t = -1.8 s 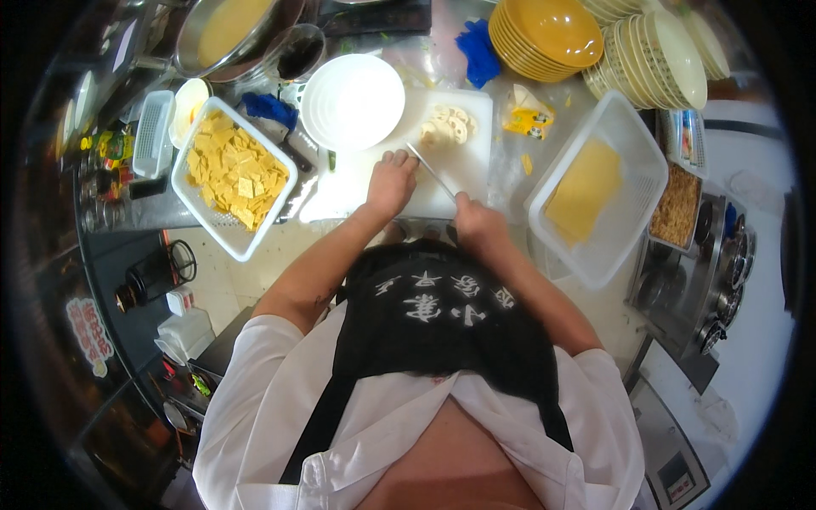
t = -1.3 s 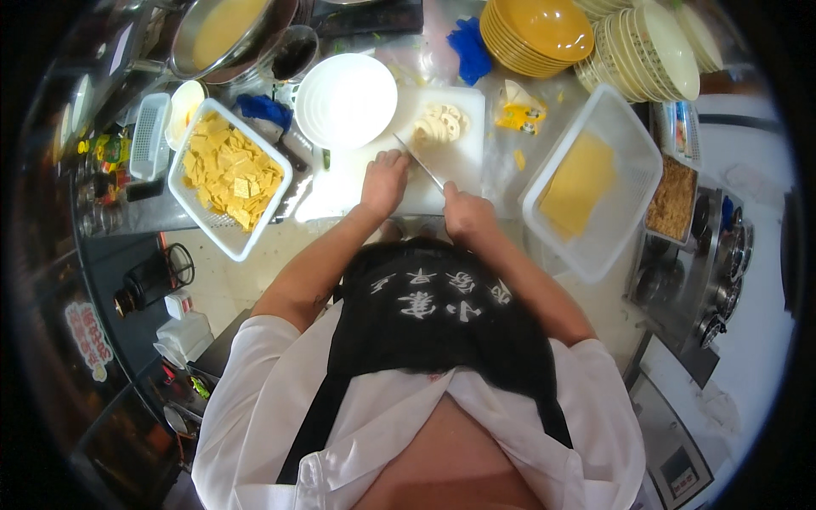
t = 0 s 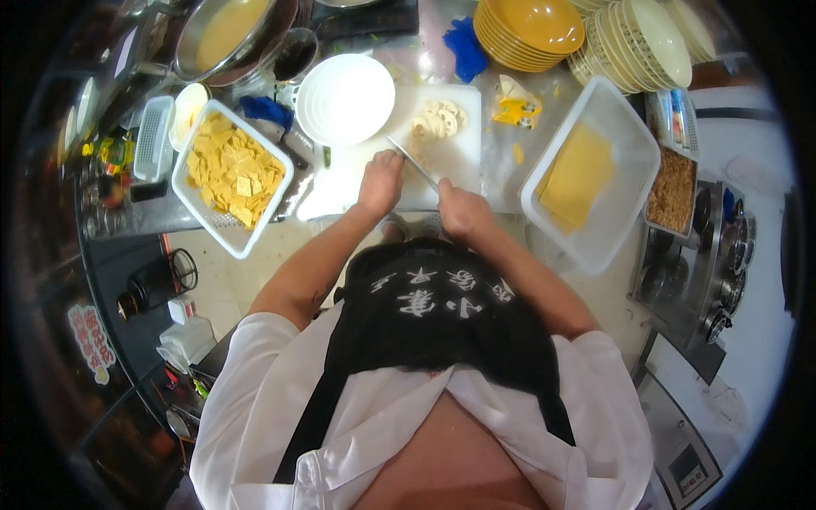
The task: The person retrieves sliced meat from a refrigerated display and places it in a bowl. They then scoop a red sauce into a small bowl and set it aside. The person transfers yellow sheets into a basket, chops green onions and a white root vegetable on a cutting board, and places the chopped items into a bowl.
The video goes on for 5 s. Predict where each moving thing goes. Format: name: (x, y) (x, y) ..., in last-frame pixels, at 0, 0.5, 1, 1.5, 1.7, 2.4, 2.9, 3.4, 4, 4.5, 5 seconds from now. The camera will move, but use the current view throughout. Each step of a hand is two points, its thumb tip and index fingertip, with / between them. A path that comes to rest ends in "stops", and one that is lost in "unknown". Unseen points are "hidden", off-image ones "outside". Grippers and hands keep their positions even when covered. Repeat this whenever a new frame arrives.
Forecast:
steel cleaver: (417, 167) (413, 165) (409, 166) (407, 168) (405, 168) (403, 171) (402, 172) (400, 173) (399, 177) (399, 181) (402, 184)
lotus root chunk: (400, 163) (396, 160) (394, 162) (391, 162) (389, 162) (386, 164) (385, 167) (382, 168) stops
left hand: (397, 171)/(400, 162) (396, 173)/(398, 166) (394, 175)/(397, 169) (394, 176)/(394, 172) (393, 177)/(394, 172) (389, 180)/(391, 174) (389, 180)/(389, 176) (385, 185)/(389, 174) (387, 182)/(386, 179) stops
right hand: (443, 201)/(448, 194) (443, 201)/(445, 195) (439, 199)/(444, 197) (437, 198)/(440, 197) (436, 201)/(439, 199) (436, 202)/(438, 198) (433, 207)/(439, 201) (433, 206)/(436, 201) (433, 208)/(437, 205) stops

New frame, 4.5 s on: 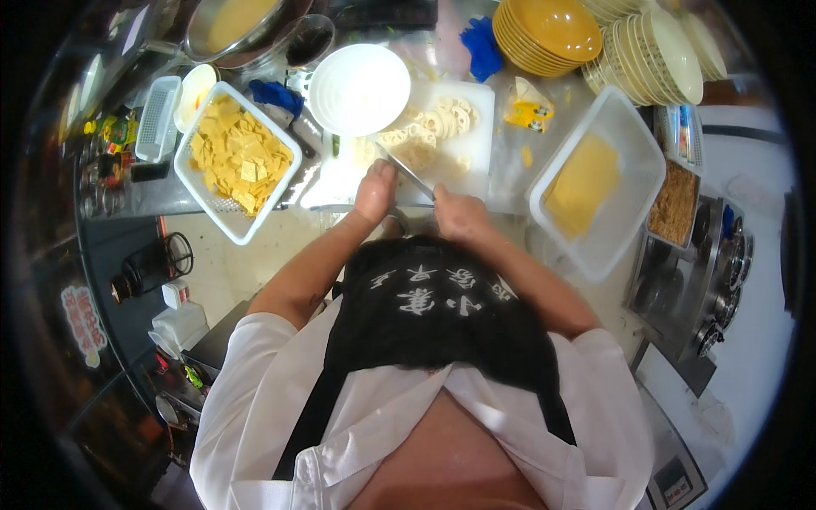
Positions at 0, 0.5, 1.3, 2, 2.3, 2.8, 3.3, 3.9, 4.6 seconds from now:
steel cleaver: (408, 175) (410, 178) (448, 162) (495, 182) (483, 179) (438, 185) (424, 146) (494, 138) (483, 184)
pile of lotus root slices: (427, 131) (427, 131) (427, 131) (427, 131) (426, 129) (422, 134) (400, 100) (360, 94) (360, 94)
left hand: (394, 175)/(392, 173) (391, 179)/(391, 175) (380, 137)/(408, 140) (345, 158)/(338, 153) (399, 159)/(383, 136) (436, 168)/(416, 139) (413, 114)/(383, 89) (441, 147)/(429, 118) (456, 173)/(454, 142)
right hand: (440, 204)/(444, 201) (436, 208)/(441, 203) (466, 191)/(465, 193) (498, 213)/(498, 217) (485, 212)/(485, 217) (433, 211)/(436, 213) (426, 167)/(424, 168) (490, 163)/(497, 150) (483, 216)/(483, 216)

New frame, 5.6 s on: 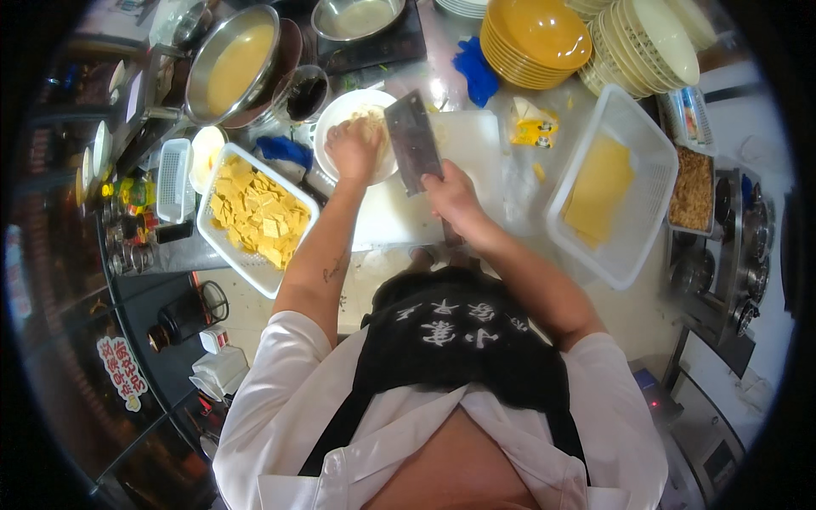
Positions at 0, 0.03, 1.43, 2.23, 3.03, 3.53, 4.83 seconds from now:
steel cleaver: (413, 143) (418, 142) (446, 197) (460, 202) (475, 154) (430, 164) hidden
large white bowl: (361, 136) (361, 136) (369, 134) (377, 133) (378, 131) (384, 170) (232, 364)
pile of lotus root slices: (365, 130) (366, 130) (367, 137) (375, 136) (375, 134) (357, 196) (224, 388)
left hand: (381, 130)/(365, 115) (377, 130)/(360, 114) (348, 170)/(344, 157) (455, 194)/(439, 170) (369, 171)/(360, 161) (360, 225)/(355, 203) (242, 393)/(241, 389)
right hand: (429, 174)/(432, 177) (434, 173)/(438, 176) (489, 218)/(484, 209) (472, 241)/(473, 240) (497, 204)/(491, 176) (357, 198)/(332, 179) (218, 387)/(215, 391)

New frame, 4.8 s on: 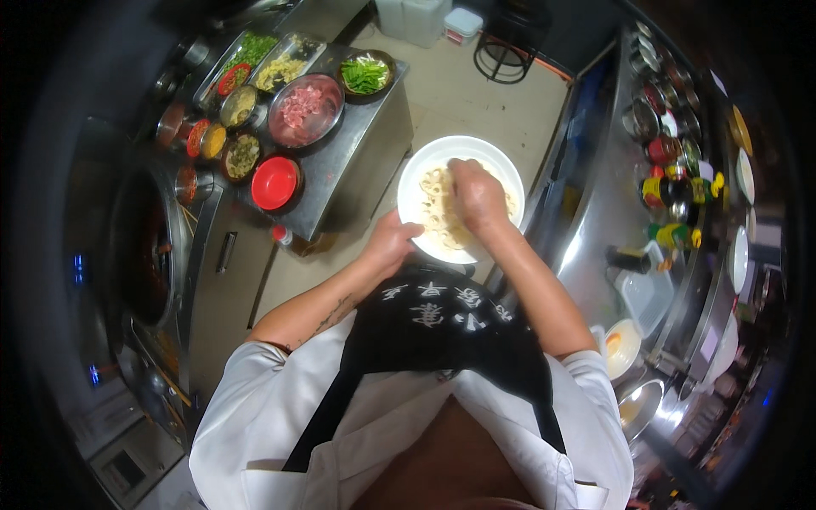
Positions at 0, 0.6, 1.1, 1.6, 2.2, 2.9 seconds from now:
large white bowl: (460, 199) (398, 137) (322, 139) (294, 197) (340, 223) (364, 208)
pile of lotus root slices: (449, 207) (377, 135) (315, 126) (294, 176) (339, 208) (363, 193)
brown bowl of chopped green vegetables: (366, 75) (366, 75) (366, 75) (368, 78) (293, 63) (279, 70)
steel bowl of sliced meat: (306, 111) (306, 111) (306, 111) (306, 111) (306, 111) (327, 88)
left hand: (421, 228)/(425, 209) (367, 172)/(367, 155) (308, 165)/(303, 156) (314, 192)/(302, 197) (370, 208)/(360, 215) (388, 202)/(378, 207)
right hand: (454, 184)/(452, 166) (375, 123)/(357, 105) (380, 51)/(373, 35) (384, 59)/(378, 61) (309, 51)/(308, 54) (349, 72)/(352, 75)

